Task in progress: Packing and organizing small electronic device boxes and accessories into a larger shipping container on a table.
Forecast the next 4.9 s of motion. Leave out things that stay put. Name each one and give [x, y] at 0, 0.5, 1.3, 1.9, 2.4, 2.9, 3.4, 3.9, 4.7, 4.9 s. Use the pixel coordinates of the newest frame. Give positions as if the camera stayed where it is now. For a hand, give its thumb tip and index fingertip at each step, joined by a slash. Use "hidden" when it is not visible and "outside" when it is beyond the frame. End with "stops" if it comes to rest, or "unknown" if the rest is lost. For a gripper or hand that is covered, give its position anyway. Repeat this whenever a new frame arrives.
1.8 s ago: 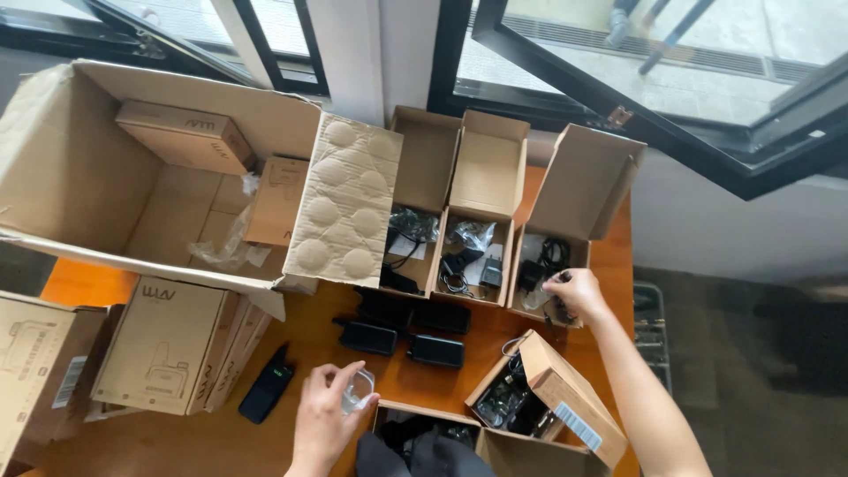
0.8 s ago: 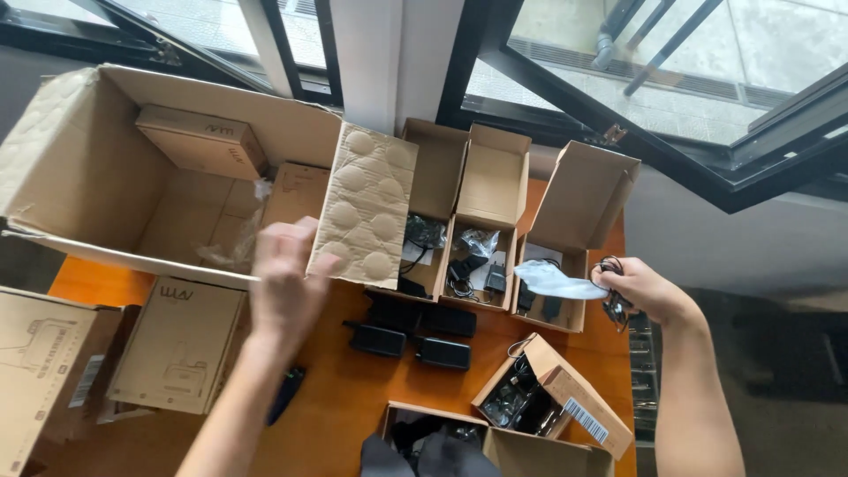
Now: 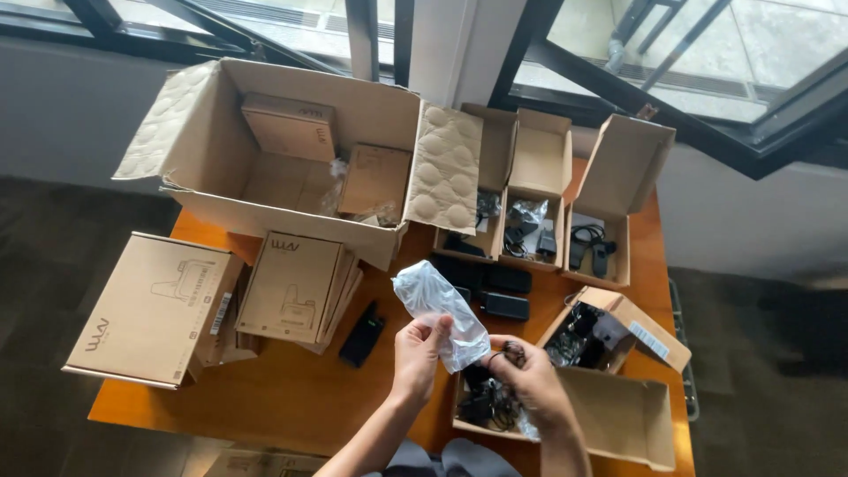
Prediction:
clear plastic accessory bag: [441, 313] [466, 344] [436, 381] [428, 388] [418, 379] [426, 395] [418, 363] [423, 368] [426, 355] [427, 368]
coiled black earpiece cable: [510, 356] [493, 376] [442, 404] [452, 406] [462, 406] [456, 409] [429, 406] [448, 405] stops
left hand: [449, 318]/[455, 320] [477, 387]/[474, 370] [440, 385]/[437, 380] [420, 381]/[425, 381] [442, 394]/[445, 396] [444, 408]/[445, 413] [425, 377]/[429, 379] [442, 396]/[445, 395] [433, 396]/[445, 379] [445, 402]/[458, 397]
right hand: [483, 361]/[481, 343] [479, 364]/[478, 379] [439, 404]/[439, 385] [444, 397]/[442, 390] [436, 408]/[442, 397] [459, 403]/[463, 412] [429, 409]/[429, 377] [436, 390]/[443, 402] [443, 394]/[437, 376] [457, 402]/[457, 402]

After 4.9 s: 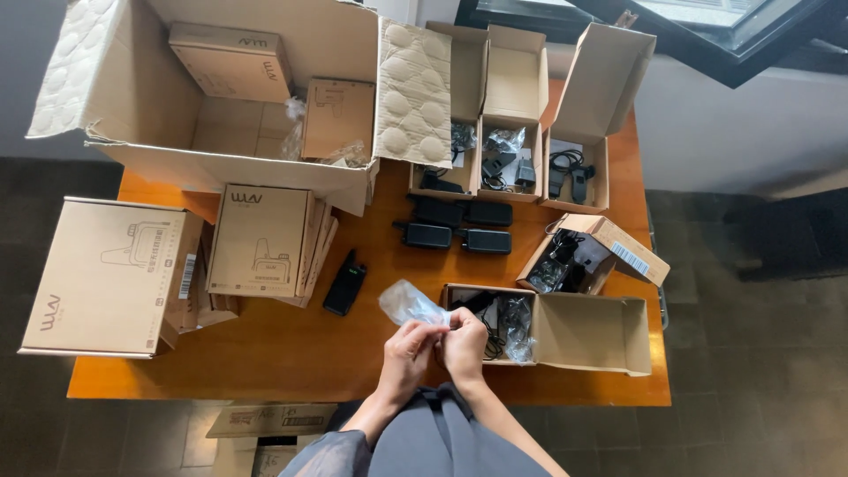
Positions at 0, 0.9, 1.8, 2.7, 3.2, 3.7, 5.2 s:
clear plastic accessory bag: [412, 306] [424, 298] [447, 300] [439, 271] [438, 277] [445, 292] [429, 310]
coiled black earpiece cable: [439, 338] [435, 349] [437, 333] [428, 315] [420, 314] [430, 313] [419, 326]
left hand: [434, 336]/[446, 330] [426, 324]/[427, 323] [422, 323]/[434, 310] [398, 293]/[404, 286] [408, 305]/[422, 290] [421, 320]/[426, 300] [426, 330]/[416, 325]
right hand: [446, 335]/[446, 335] [435, 330]/[429, 318] [432, 322]/[434, 322] [453, 315]/[445, 296] [424, 341]/[427, 305] [432, 327]/[437, 305] [441, 322]/[439, 314]

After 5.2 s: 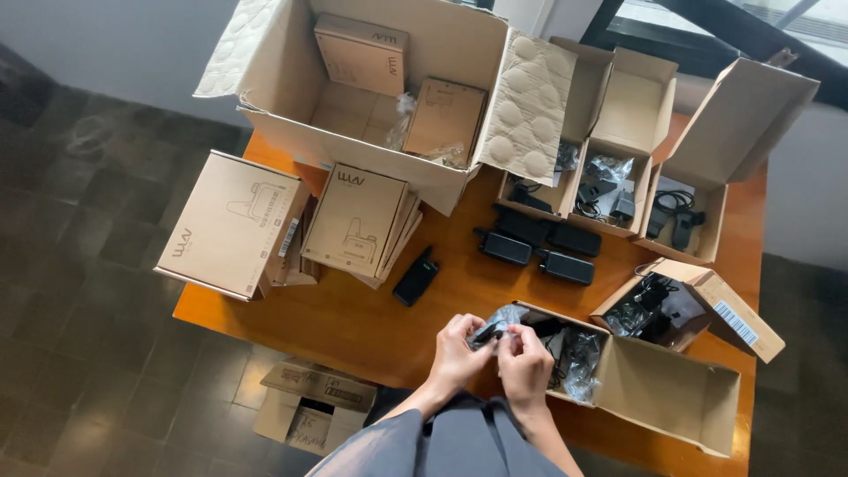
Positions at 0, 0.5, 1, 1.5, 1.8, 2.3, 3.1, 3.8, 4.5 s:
clear plastic accessory bag: [500, 322] [495, 313] [513, 323] [505, 329] [497, 335] [506, 343] [525, 346] [570, 347] [676, 184]
coiled black earpiece cable: [486, 335] [492, 344] [504, 355] [479, 351] [490, 347] [503, 348] [527, 353] [572, 348] [675, 187]
left hand: [493, 340]/[485, 334] [491, 334]/[481, 337] [499, 366]/[501, 345] [470, 339]/[474, 340] [490, 353]/[486, 340] [485, 339]/[490, 338] [534, 368]/[540, 341] [559, 310]/[568, 325] [457, 319]/[458, 314]
right hand: [508, 337]/[509, 329] [508, 340]/[505, 334] [505, 346]/[503, 344] [500, 351]/[483, 339] [504, 350]/[496, 335] [525, 345]/[517, 339] [551, 343]/[553, 333] [568, 358]/[567, 330] [681, 184]/[686, 185]

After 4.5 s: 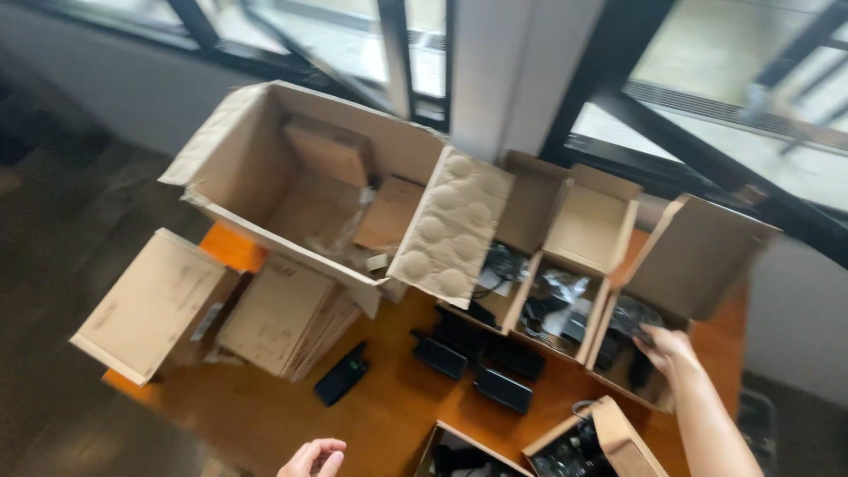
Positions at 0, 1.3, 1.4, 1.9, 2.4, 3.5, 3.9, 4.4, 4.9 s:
clear plastic accessory bag: [633, 319] [648, 332] stops
long crumpled clear plastic wrapper: [331, 244] [331, 244] [331, 244] [331, 244] [308, 240] [388, 267] [388, 256] [364, 275] [364, 275]
small crumpled whitish plastic scrap: [367, 196] [367, 196] [359, 204] [358, 224] [334, 243] hidden hidden [332, 239] [332, 239]
left hand: [339, 455]/[343, 449] [121, 328]/[136, 325] [126, 325]/[142, 322] [169, 325]/[182, 321] [171, 315]/[180, 310] [164, 322]/[175, 318] [174, 331]/[188, 329] stops
right hand: [640, 320]/[645, 321] [317, 232]/[324, 193] [306, 238]/[314, 186] [335, 221]/[326, 220] [313, 244]/[307, 247] [383, 271]/[365, 243] [356, 246]/[348, 240] [329, 228]/[351, 204] [327, 177]/[327, 158]

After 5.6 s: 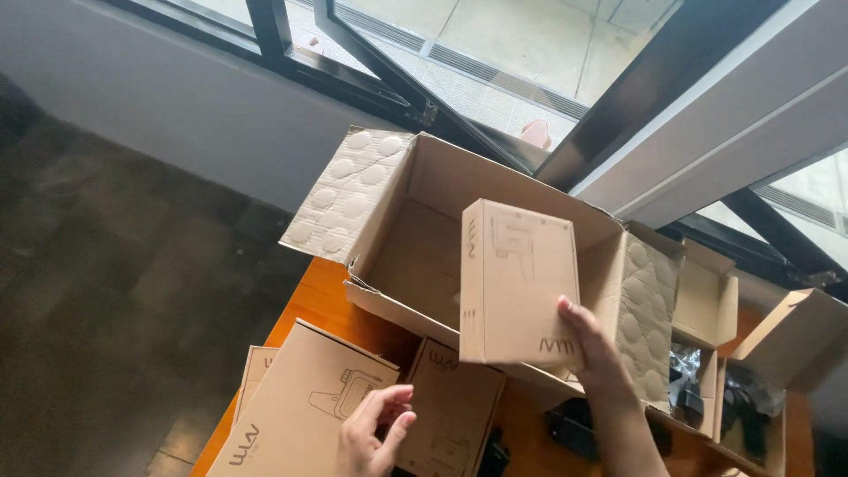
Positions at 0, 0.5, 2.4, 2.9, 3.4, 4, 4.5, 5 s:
small brown walkie-talkie box: [519, 284] outside outside outside outside outside outside outside
left hand: [411, 414]/[412, 392] outside outside outside outside outside outside outside
right hand: [560, 300]/[537, 299] outside/[630, 423] unknown

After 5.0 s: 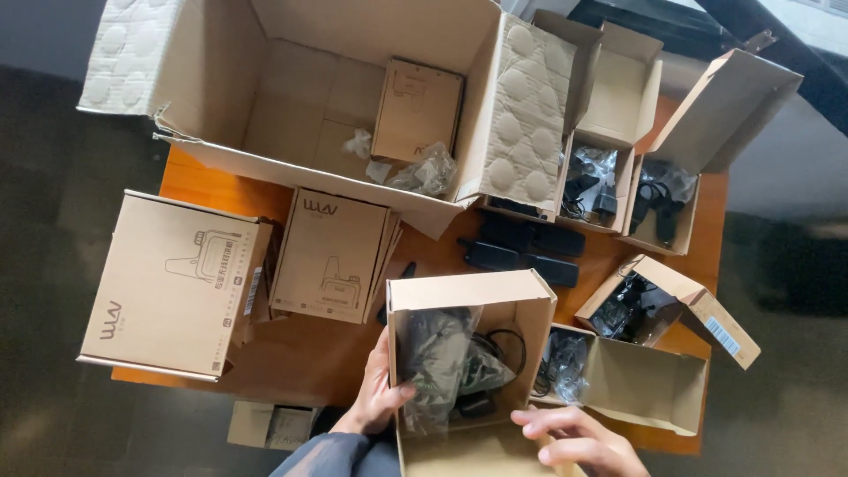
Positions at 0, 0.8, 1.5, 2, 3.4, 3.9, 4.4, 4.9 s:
small brown walkie-talkie box: [469, 352] [464, 345] [465, 345] [478, 359] [502, 405] [515, 412] [476, 371] [460, 381]
left hand: [411, 384]/[416, 319] [413, 380]/[415, 316] [400, 418]/[413, 320] [408, 424]/[423, 331] [440, 462]/[454, 373] [461, 445]/[463, 382] [443, 392]/[448, 356] [437, 417]/[444, 372]
right hand: outside/[537, 458] [603, 425]/[567, 409] [625, 438]/[577, 409] [537, 408]/[557, 351] [597, 462]/[595, 425] [617, 445]/[601, 411] [529, 379]/[528, 358] [518, 382]/[512, 384]

